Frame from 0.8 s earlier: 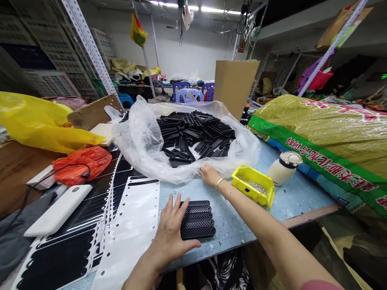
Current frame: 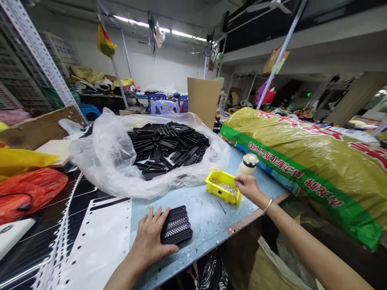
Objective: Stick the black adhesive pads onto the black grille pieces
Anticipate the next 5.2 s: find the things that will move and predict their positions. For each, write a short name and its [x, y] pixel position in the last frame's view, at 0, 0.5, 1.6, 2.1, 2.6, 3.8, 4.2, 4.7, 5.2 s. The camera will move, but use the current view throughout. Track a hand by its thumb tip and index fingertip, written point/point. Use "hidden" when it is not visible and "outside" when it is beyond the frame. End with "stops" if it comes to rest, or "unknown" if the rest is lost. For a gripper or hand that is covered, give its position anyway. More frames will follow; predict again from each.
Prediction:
stack of black grille pieces: [174, 226] [175, 219] stops
handful of small metal eyelets: hidden hidden hidden hidden hidden hidden [224, 186] [212, 202] [169, 216]
left hand: [172, 243]/[169, 208] [202, 212]/[203, 201] [215, 182]/[214, 183] [222, 187]/[221, 196] [221, 185]/[220, 195] [218, 188]/[218, 197] [209, 193]/[216, 198] [210, 192]/[215, 192] [178, 204]/[179, 206]
right hand: [234, 184]/[231, 187] [218, 182]/[215, 184] [216, 184]/[214, 184] [213, 189]/[214, 188] [213, 190]/[216, 187] [216, 191]/[218, 191] [222, 184]/[220, 184] [215, 192]/[211, 197] [204, 216]/[202, 220]

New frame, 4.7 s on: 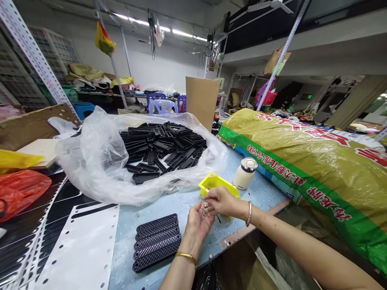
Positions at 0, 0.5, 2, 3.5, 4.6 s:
handful of small metal eyelets: [205, 212] [154, 230] [155, 245] stops
left hand: [204, 200]/[209, 201] [166, 216]/[167, 217] [156, 227]/[161, 225] stops
right hand: [209, 201]/[204, 206] [195, 229]/[193, 233] [176, 224]/[173, 224] [173, 219]/[176, 220] [171, 220]/[176, 219]

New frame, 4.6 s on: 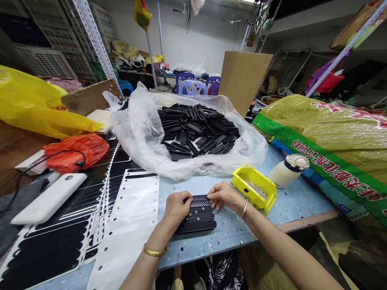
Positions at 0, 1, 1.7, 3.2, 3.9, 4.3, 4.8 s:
left hand: [190, 198]/[194, 199] [185, 200]/[191, 199] [184, 195]/[183, 188] [180, 200]/[177, 201] [180, 200]/[177, 200] [179, 201]/[173, 199] [180, 202]/[176, 205]
right hand: [207, 197]/[209, 197] [206, 198]/[209, 198] [207, 197]/[210, 198] [207, 198]/[210, 199] [207, 197]/[210, 199] [208, 199]/[214, 202] [205, 205]/[211, 209]

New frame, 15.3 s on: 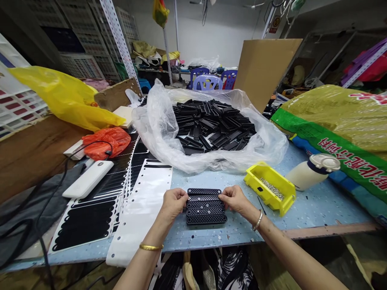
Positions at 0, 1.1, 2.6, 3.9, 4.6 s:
left hand: [191, 194]/[187, 199] [190, 195]/[186, 199] [188, 200]/[186, 209] stops

